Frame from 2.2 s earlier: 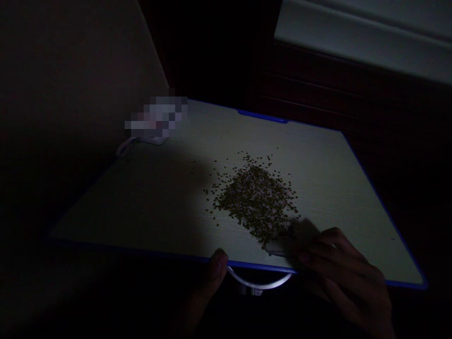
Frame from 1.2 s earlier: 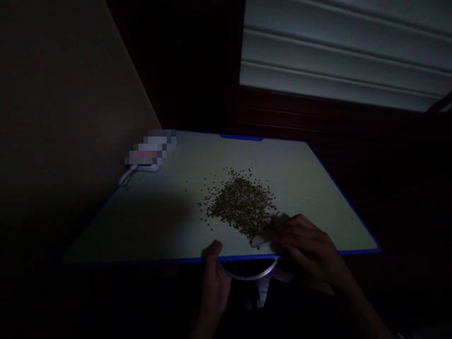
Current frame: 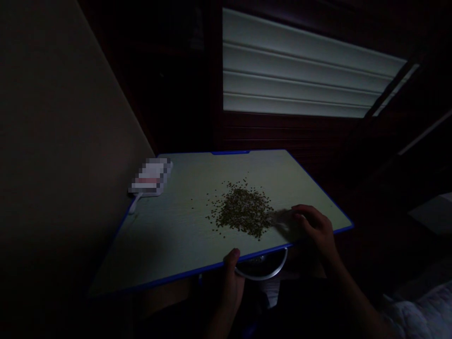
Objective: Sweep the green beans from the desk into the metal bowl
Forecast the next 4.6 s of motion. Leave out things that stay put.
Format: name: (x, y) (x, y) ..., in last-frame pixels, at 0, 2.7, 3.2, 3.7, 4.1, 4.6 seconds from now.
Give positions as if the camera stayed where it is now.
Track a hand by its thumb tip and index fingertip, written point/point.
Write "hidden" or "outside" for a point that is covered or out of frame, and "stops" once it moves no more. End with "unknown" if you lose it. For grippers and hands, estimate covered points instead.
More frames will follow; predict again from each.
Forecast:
metal bowl: (261, 262) (272, 266) (265, 278) stops
small clear plastic scoop: (281, 218) (280, 230) (269, 223) (265, 224) (262, 229) (262, 229)
left hand: (233, 248)/(230, 242) (236, 256)/(232, 250) (232, 259)/(235, 255) unknown
right hand: (294, 219)/(292, 208) (293, 229)/(286, 224) (279, 223)/(274, 219) (274, 227)/(269, 222) (273, 230)/(268, 225) (274, 231)/(267, 225)

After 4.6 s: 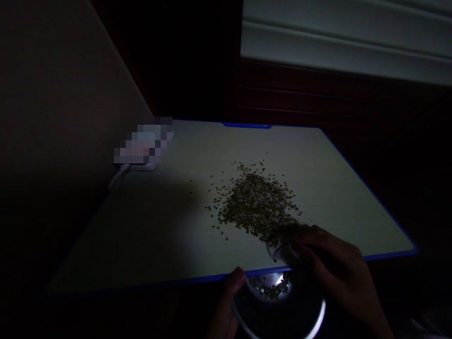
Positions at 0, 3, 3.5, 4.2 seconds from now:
small clear plastic scoop: (284, 244) (295, 239) (294, 241) (291, 245)
right hand: (303, 250)/(294, 241) (317, 245)/(312, 236) (312, 245)/(304, 239) (311, 252)/(301, 245)

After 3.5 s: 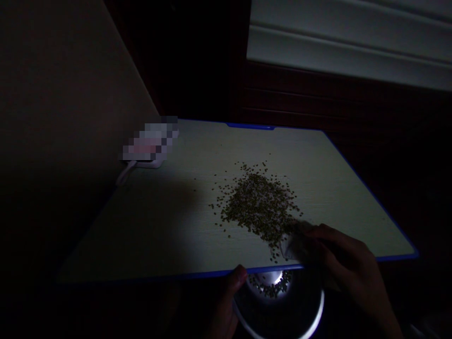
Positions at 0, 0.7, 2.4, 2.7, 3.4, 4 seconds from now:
small clear plastic scoop: (295, 240) (292, 244) (288, 247) (284, 249) (283, 251) (288, 243)
right hand: (313, 245)/(305, 238) (311, 252)/(302, 244) (307, 253)/(296, 243) (306, 256)/(294, 246) (309, 258)/(298, 250) (307, 251)/(298, 240)

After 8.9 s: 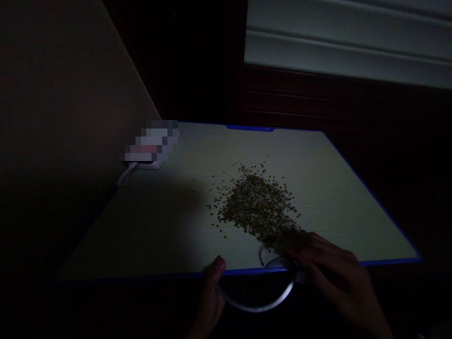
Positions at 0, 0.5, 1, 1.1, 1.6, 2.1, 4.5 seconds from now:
small clear plastic scoop: (275, 252) (273, 249) (273, 248) (273, 249) (272, 253) (276, 244) (288, 238)
right hand: (304, 265)/(291, 255) (303, 264)/(291, 253) (300, 263)/(289, 254) (300, 264)/(289, 256) (300, 268)/(289, 260) (304, 255)/(296, 250) (305, 247)/(296, 238)

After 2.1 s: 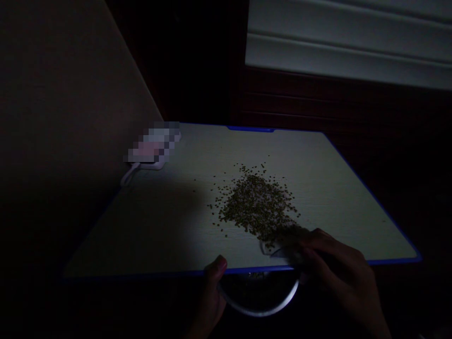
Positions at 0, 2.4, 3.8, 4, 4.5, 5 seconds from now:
small clear plastic scoop: (277, 243) (288, 237) (285, 240) (285, 240) (289, 242) (289, 248)
right hand: (304, 253)/(296, 248) (305, 246)/(296, 237) (306, 248)/(298, 243) (306, 249)/(299, 243) (311, 251)/(307, 246) (312, 254)/(307, 249)

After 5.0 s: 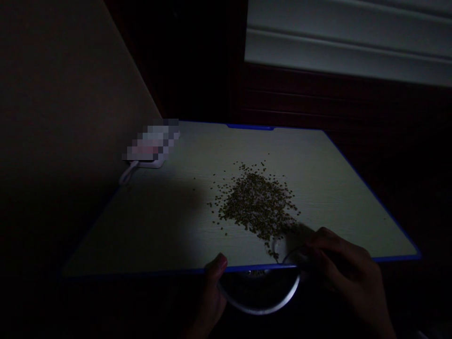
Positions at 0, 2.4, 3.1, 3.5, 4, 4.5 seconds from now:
right hand: (312, 252)/(308, 247) (308, 253)/(301, 248) (308, 254)/(301, 251) (305, 254)/(297, 250) stops

